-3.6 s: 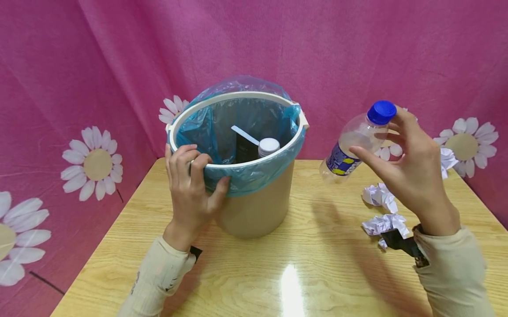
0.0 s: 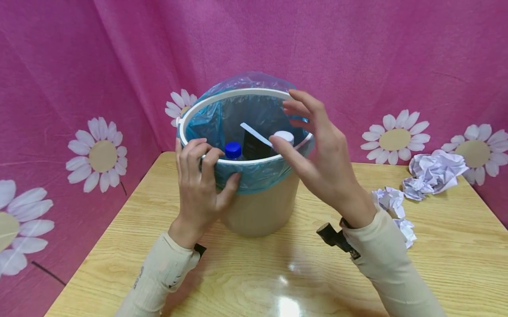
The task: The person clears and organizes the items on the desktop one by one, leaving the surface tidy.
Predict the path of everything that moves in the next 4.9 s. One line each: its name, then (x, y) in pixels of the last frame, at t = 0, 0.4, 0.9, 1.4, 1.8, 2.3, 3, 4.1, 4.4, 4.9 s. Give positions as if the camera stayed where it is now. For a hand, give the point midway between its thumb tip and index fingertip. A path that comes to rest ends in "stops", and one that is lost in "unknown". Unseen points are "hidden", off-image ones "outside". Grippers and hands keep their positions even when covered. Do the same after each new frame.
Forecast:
crumpled white paper ball: (405, 232) (405, 232) (405, 232) (405, 232) (405, 232) (405, 232) (405, 232) (410, 234) (415, 234) (420, 230)
right hand: (284, 120) (307, 137) (326, 146) (352, 152) (370, 164) (383, 192) (384, 227) (381, 229) (382, 227) (382, 222)

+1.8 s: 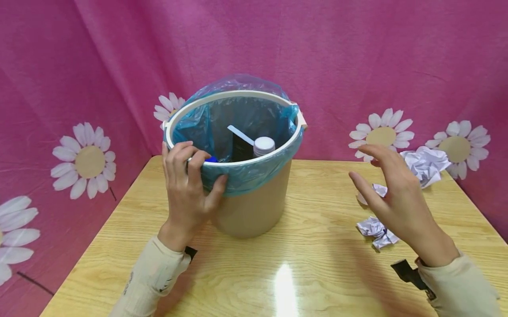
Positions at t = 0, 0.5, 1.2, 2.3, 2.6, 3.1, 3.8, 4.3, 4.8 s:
crumpled white paper ball: (376, 232) (376, 232) (376, 232) (382, 227) (386, 227) (389, 223) (390, 216) (384, 215) (389, 209)
right hand: (354, 162) (368, 189) (371, 223) (369, 225) (369, 223) (369, 219) (369, 210) (365, 212) (366, 204)

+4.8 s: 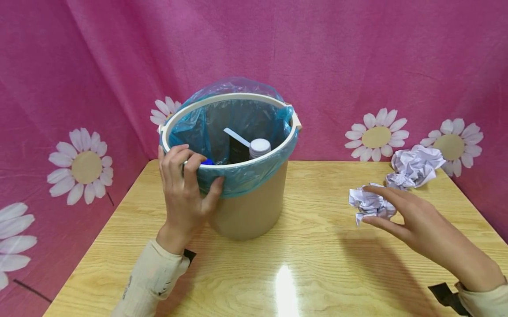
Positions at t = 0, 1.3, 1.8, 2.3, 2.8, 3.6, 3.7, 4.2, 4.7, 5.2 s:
crumpled white paper ball: (369, 204) (356, 166) (345, 154) (322, 134) (295, 116) (237, 120) (237, 135) hidden hidden hidden
right hand: (362, 203) (354, 168) (339, 155) (318, 137) (293, 122) (237, 119) (236, 120) (259, 123) (279, 128) (306, 139)

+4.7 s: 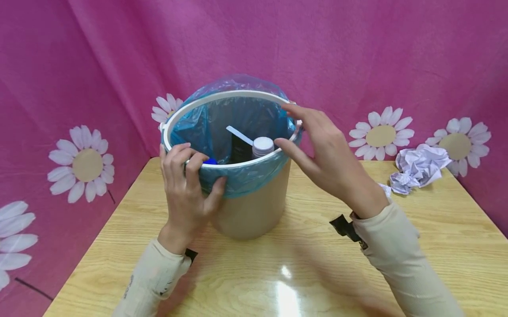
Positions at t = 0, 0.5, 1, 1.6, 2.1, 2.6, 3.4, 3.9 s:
right hand: (283, 127) (310, 138) (336, 154) (357, 170) (365, 173) (364, 183) (373, 194) (371, 192)

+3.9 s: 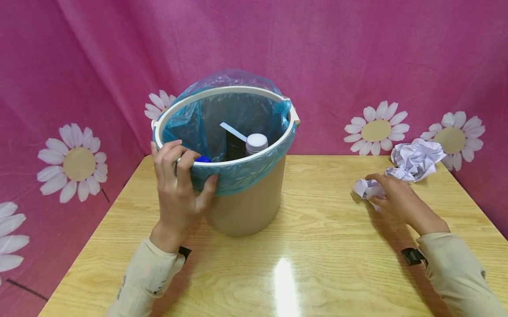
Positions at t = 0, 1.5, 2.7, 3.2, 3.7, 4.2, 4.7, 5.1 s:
crumpled white paper ball: (369, 189) (378, 173) (389, 162) (387, 158) (385, 152) (384, 145) (384, 135) (370, 119)
beige trash bin with blue liner: (232, 163) (231, 163) (239, 166) (253, 174) stops
left hand: (211, 163) (210, 164) (206, 168) (211, 174) stops
right hand: (366, 187) (373, 172) (386, 163) (386, 160) (389, 154) (392, 147) (392, 137) (379, 122)

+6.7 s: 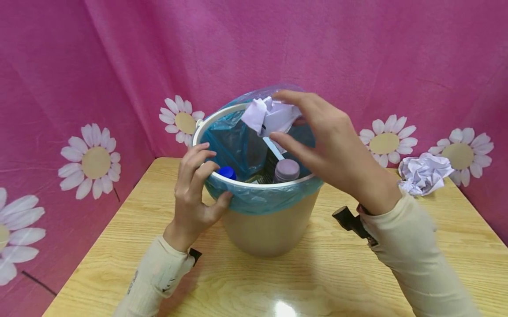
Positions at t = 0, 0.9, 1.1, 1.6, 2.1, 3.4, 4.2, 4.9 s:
crumpled white paper ball: (268, 116) (249, 176) stops
right hand: (278, 120) (305, 141) (315, 142) (352, 143) (375, 145) (397, 183) (398, 188) (395, 190)

